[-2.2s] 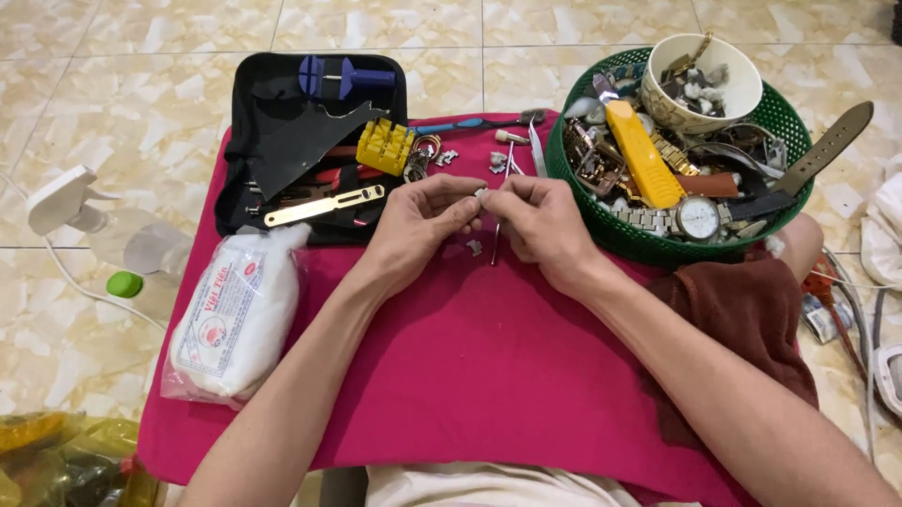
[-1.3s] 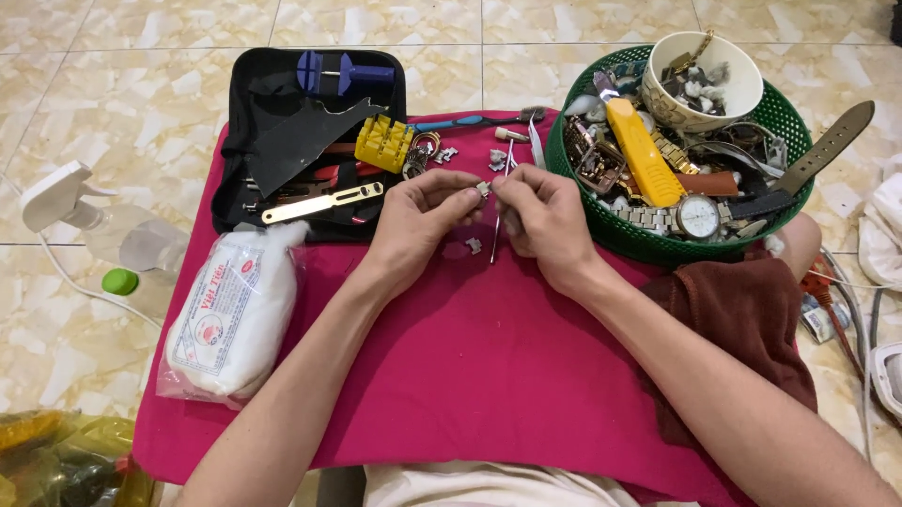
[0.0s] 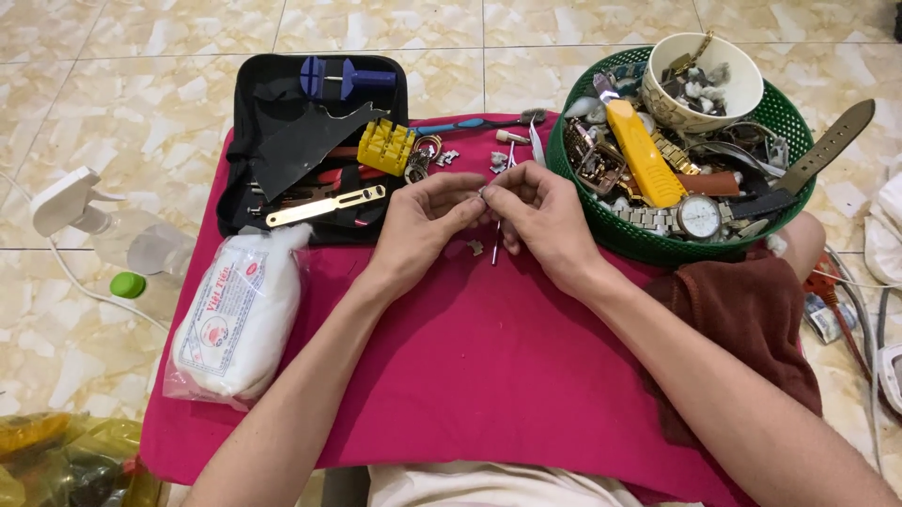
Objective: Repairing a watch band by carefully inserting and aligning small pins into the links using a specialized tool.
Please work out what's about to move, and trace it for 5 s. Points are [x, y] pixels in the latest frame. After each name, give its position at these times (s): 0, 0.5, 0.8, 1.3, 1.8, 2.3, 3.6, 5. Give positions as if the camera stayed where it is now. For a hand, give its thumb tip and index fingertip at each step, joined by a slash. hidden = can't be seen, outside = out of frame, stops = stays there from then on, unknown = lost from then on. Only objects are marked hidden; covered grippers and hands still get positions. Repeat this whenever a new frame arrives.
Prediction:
left hand: [484, 204]/[485, 180] [489, 212]/[486, 188] [489, 215]/[486, 189] [490, 215]/[487, 186] [492, 216]/[489, 190] [490, 222]/[481, 173] [491, 219]/[482, 189] [486, 215]/[481, 187]

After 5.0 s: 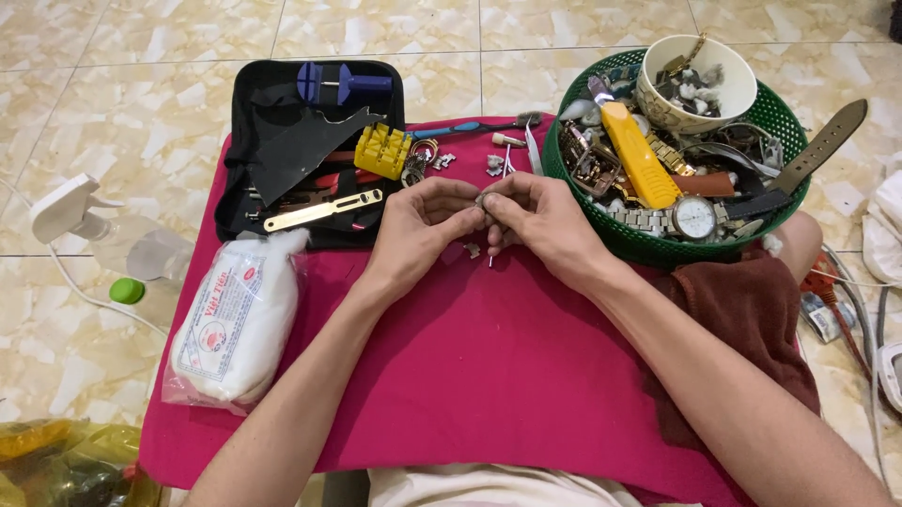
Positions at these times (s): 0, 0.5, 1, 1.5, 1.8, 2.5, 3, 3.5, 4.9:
left hand: [482, 217]/[478, 189] [480, 213]/[474, 182] [476, 207]/[475, 185] [484, 209]/[477, 183] [480, 206]/[480, 193] [471, 201]/[480, 190] [471, 212]/[478, 183] stops

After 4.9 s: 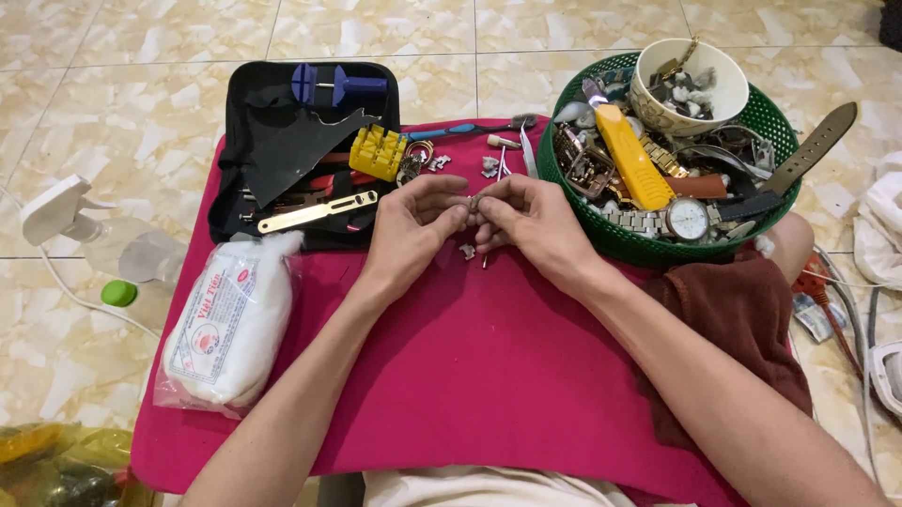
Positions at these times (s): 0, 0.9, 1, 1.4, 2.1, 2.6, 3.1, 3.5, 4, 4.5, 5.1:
left hand: [460, 215]/[465, 181] [461, 215]/[470, 188] [464, 217]/[473, 189] [461, 217]/[472, 189] [459, 218]/[479, 194] [457, 223]/[481, 197] [457, 227]/[479, 203] [456, 230]/[482, 207] [454, 229]/[480, 205] [462, 232]/[484, 203] [464, 233]/[483, 203]
right hand: [484, 201]/[479, 199] [483, 197]/[477, 199] [473, 203]/[476, 204] [484, 199]/[477, 201] [481, 201]/[477, 204] [476, 208]/[478, 209] [478, 213]/[478, 212] [471, 218]/[482, 218] stops

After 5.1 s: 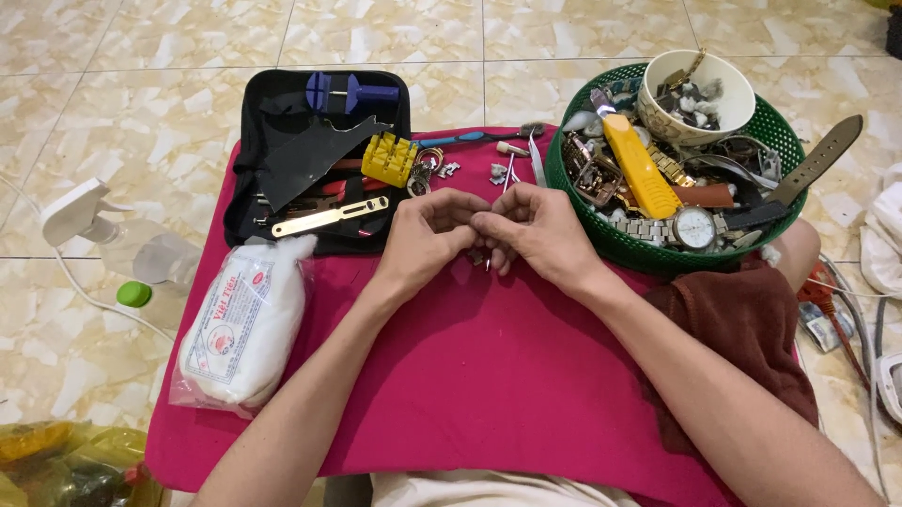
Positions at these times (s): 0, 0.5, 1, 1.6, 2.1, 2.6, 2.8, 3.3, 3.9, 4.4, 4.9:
left hand: [471, 237]/[490, 208] [469, 233]/[486, 207] [468, 228]/[483, 198] [469, 218]/[484, 196] [473, 206]/[480, 188] [483, 211]/[483, 199] [477, 211]/[480, 201] [473, 207]/[480, 195] [469, 208]/[476, 194] [469, 206]/[480, 191] [470, 209]/[483, 192]
right hand: [481, 220]/[492, 219] [480, 220]/[488, 219] [480, 213]/[482, 212] [486, 206]/[482, 212] [493, 196]/[482, 205] [495, 195]/[482, 206] [492, 199]/[484, 202] [487, 203]/[481, 207] [488, 201]/[487, 216] stops

